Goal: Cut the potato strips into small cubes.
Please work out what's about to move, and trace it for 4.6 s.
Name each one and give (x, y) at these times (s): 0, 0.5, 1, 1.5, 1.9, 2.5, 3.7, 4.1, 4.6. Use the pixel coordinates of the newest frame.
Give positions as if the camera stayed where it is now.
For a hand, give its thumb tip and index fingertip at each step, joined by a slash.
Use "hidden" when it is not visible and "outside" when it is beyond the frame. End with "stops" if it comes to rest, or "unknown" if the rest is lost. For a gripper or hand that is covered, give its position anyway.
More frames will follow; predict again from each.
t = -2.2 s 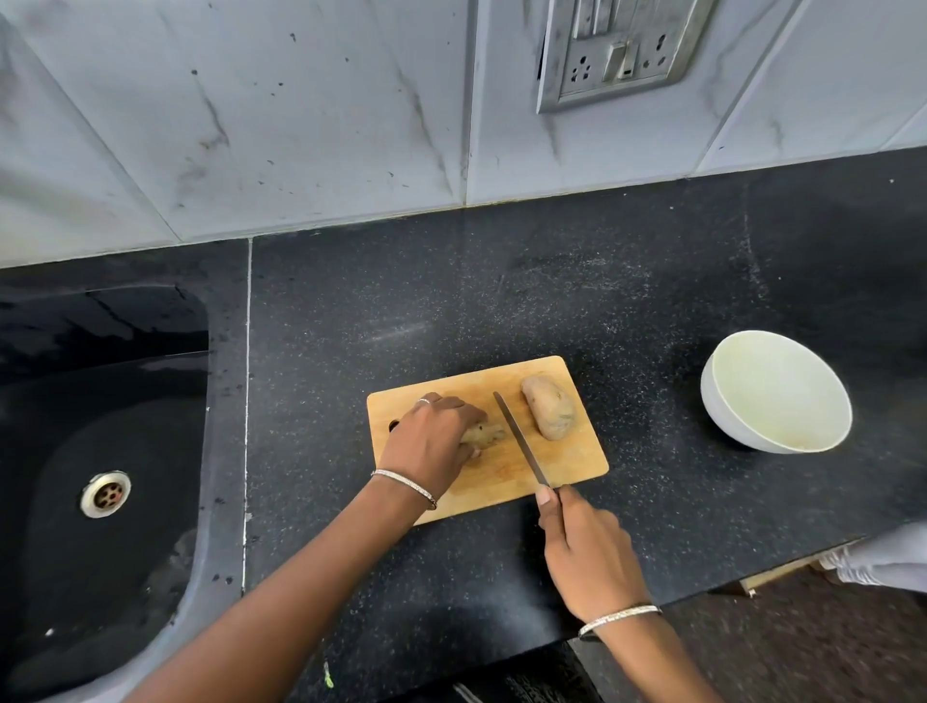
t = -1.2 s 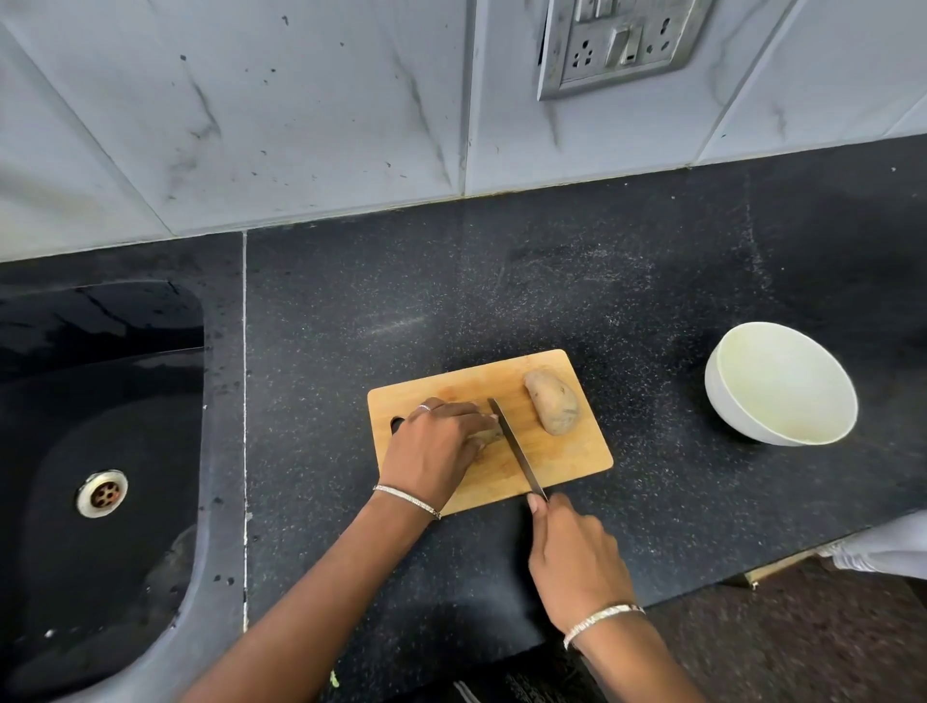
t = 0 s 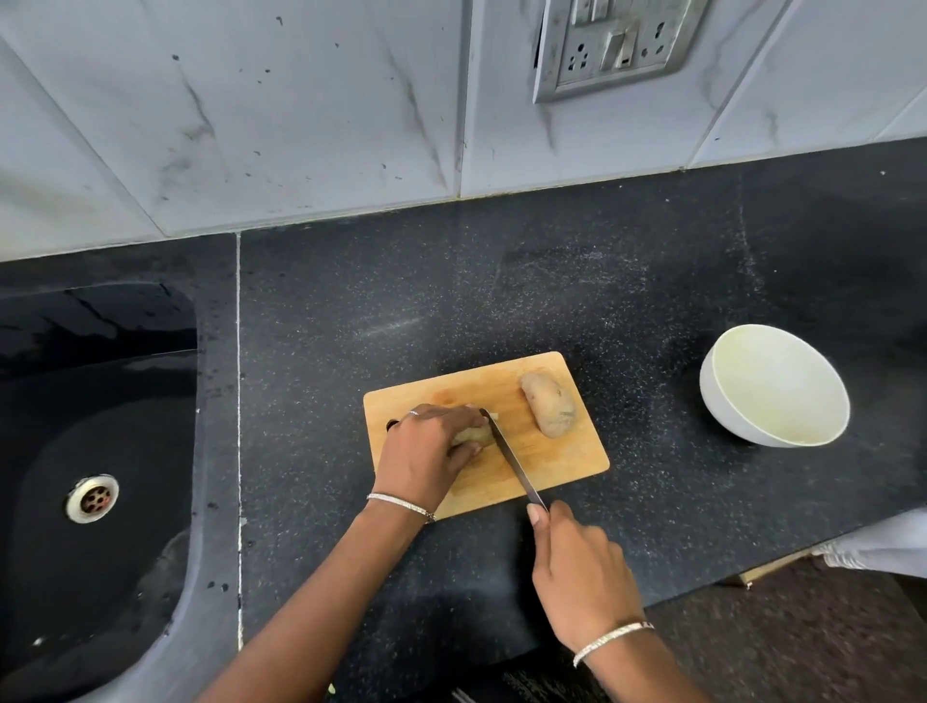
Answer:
steel kitchen knife: (514, 465) (502, 450) (498, 454) (498, 447) (495, 447) (493, 455) (485, 453) (498, 450) (502, 454)
left hand: (480, 444)/(484, 417) (473, 445)/(478, 419) (474, 447)/(477, 420) (470, 449)/(468, 418) (470, 445)/(470, 421) (469, 447)/(470, 420) (471, 448)/(464, 422) stops
right hand: (537, 502)/(542, 524) (514, 480)/(523, 491) (503, 486)/(519, 488) (514, 480)/(520, 501) (503, 475)/(513, 489) (499, 487)/(518, 487) (489, 480)/(506, 483) (520, 481)/(522, 523) (523, 477)/(534, 531)

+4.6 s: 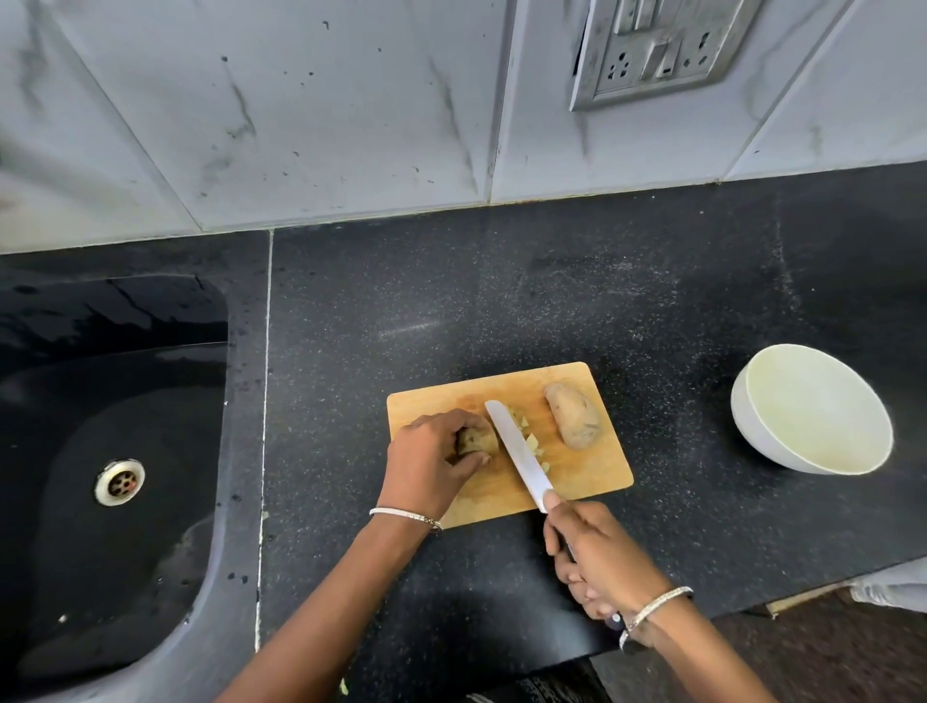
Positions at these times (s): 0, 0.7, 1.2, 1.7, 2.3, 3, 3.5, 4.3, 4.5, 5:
steel kitchen knife: (524, 464) (509, 462) (499, 458) (521, 466) (531, 460) (517, 456) (513, 457) (507, 466) (510, 466) (526, 461)
right hand: (545, 489)/(555, 545) (516, 495)/(532, 495) (503, 486)/(519, 490) (539, 501)/(542, 507) (554, 491)/(558, 532) (533, 496)/(543, 526) (522, 490)/(531, 498) (512, 491)/(528, 494) (519, 497)/(525, 507) (548, 492)/(557, 546)

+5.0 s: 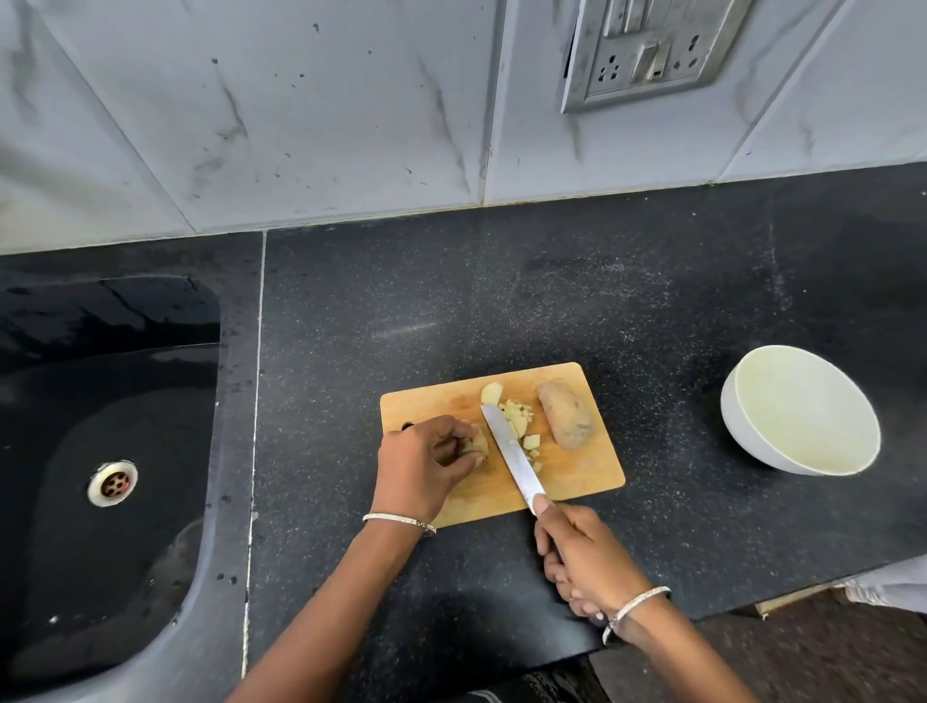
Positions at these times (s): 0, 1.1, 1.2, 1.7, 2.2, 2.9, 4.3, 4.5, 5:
steel kitchen knife: (516, 462) (499, 457) (499, 460) (491, 456) (490, 467) (503, 448) (485, 452) (479, 447) (484, 470)
right hand: (537, 493)/(546, 547) (515, 501)/(522, 522) (512, 502)/(521, 521) (496, 487)/(507, 492) (499, 498)/(509, 500) (521, 474)/(527, 524) (495, 485)/(505, 494) (486, 476)/(498, 490) (491, 500)/(507, 504)

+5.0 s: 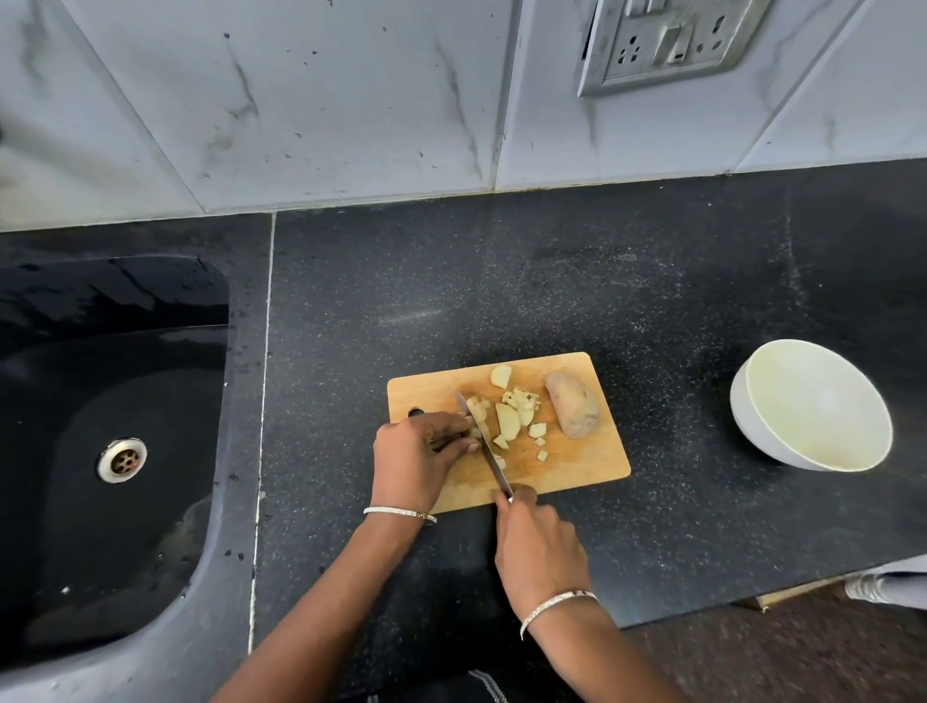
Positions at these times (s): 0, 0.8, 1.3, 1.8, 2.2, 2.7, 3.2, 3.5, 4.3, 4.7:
steel kitchen knife: (490, 457) (494, 455) (499, 454) (500, 443) (512, 441) (521, 432) (514, 440) (499, 447) (488, 440) (508, 460)
left hand: (475, 443)/(470, 420) (472, 445)/(465, 420) (473, 441)/(466, 417) (475, 443)/(463, 426) (484, 429)/(484, 394) (485, 403)/(479, 390) (480, 417)/(478, 391) (484, 447)/(477, 421) stops
right hand: (496, 485)/(512, 490) (506, 491)/(513, 504) (501, 485)/(516, 483) (511, 482)/(514, 493) (519, 475)/(523, 490) (529, 468)/(530, 484) (521, 477)/(527, 495) (508, 481)/(515, 498) (492, 470)/(500, 485) (521, 495)/(533, 493)

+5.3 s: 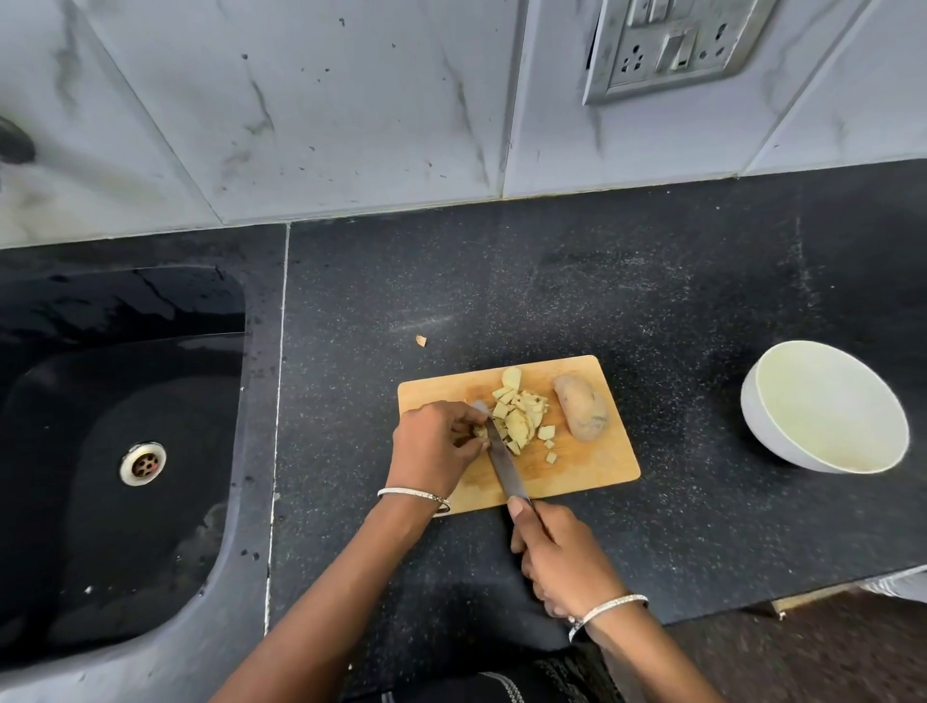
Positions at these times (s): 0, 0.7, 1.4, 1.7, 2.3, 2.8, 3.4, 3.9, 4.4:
steel kitchen knife: (503, 462) (515, 455) (497, 459) (497, 458) (510, 475) (516, 458) (535, 462) (577, 455) (557, 453)
bunch of potato strips: (481, 432) (477, 433) (474, 433) (475, 434) (475, 433) (481, 433) (489, 434) (481, 430) (460, 438)
left hand: (486, 443)/(488, 418) (480, 455)/(476, 420) (483, 445)/(474, 423) (482, 445)/(474, 423) (485, 444)/(474, 421) (493, 456)/(505, 427) (491, 421)/(501, 414) (499, 451)/(487, 416) (474, 444)/(471, 435)
right hand: (513, 495)/(521, 545) (528, 489)/(527, 526) (509, 496)/(523, 495) (507, 492)/(519, 488) (524, 506)/(535, 534) (518, 469)/(535, 461) (542, 481)/(563, 486) (590, 493)/(620, 525) (572, 496)/(598, 531)

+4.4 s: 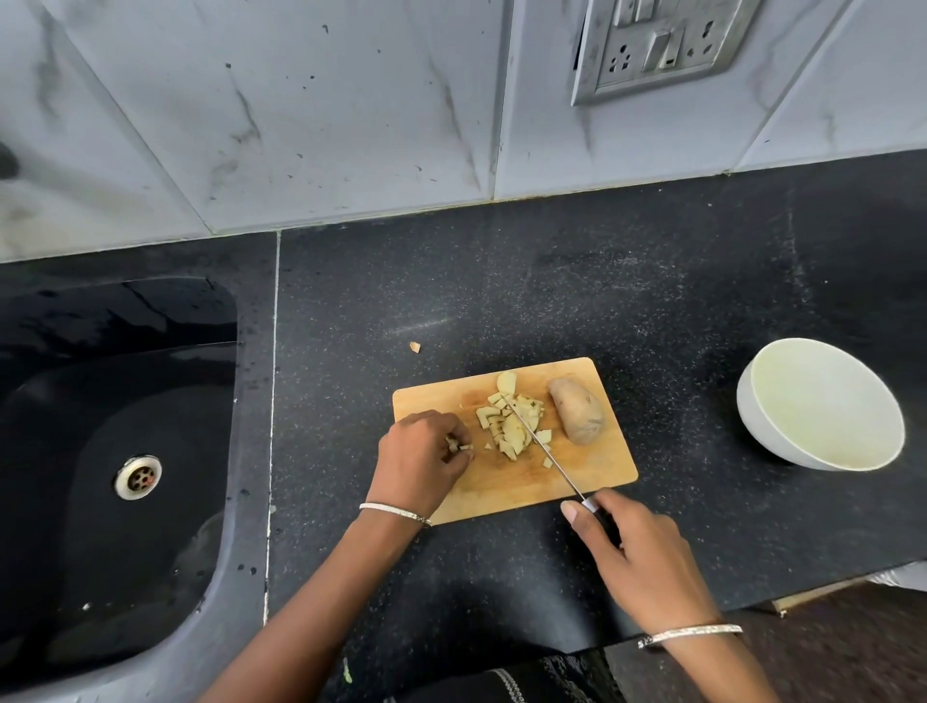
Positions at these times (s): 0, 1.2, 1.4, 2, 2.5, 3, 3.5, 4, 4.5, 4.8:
steel kitchen knife: (553, 459) (544, 448) (540, 449) (518, 457) (515, 456) (505, 456) (492, 464) (496, 459) (504, 477) (494, 459)
bunch of potato strips: (456, 445) (473, 422) (474, 420) (468, 424) stops
left hand: (470, 451)/(467, 442) (466, 427)/(488, 405) (478, 423)/(495, 403) (474, 429)/(479, 406) (464, 432)/(477, 411) (475, 432)/(467, 411) (463, 429)/(466, 422) (466, 426)/(469, 417) (471, 428)/(470, 418) (470, 434)/(462, 419)
right hand: (569, 503)/(597, 537) (559, 491)/(584, 524) (555, 491)/(579, 524) (531, 494)/(550, 528) (527, 493)/(547, 528) (514, 492)/(526, 522) (498, 501)/(506, 508) (502, 492)/(506, 507) (517, 509)/(523, 523) (505, 492)/(511, 505)

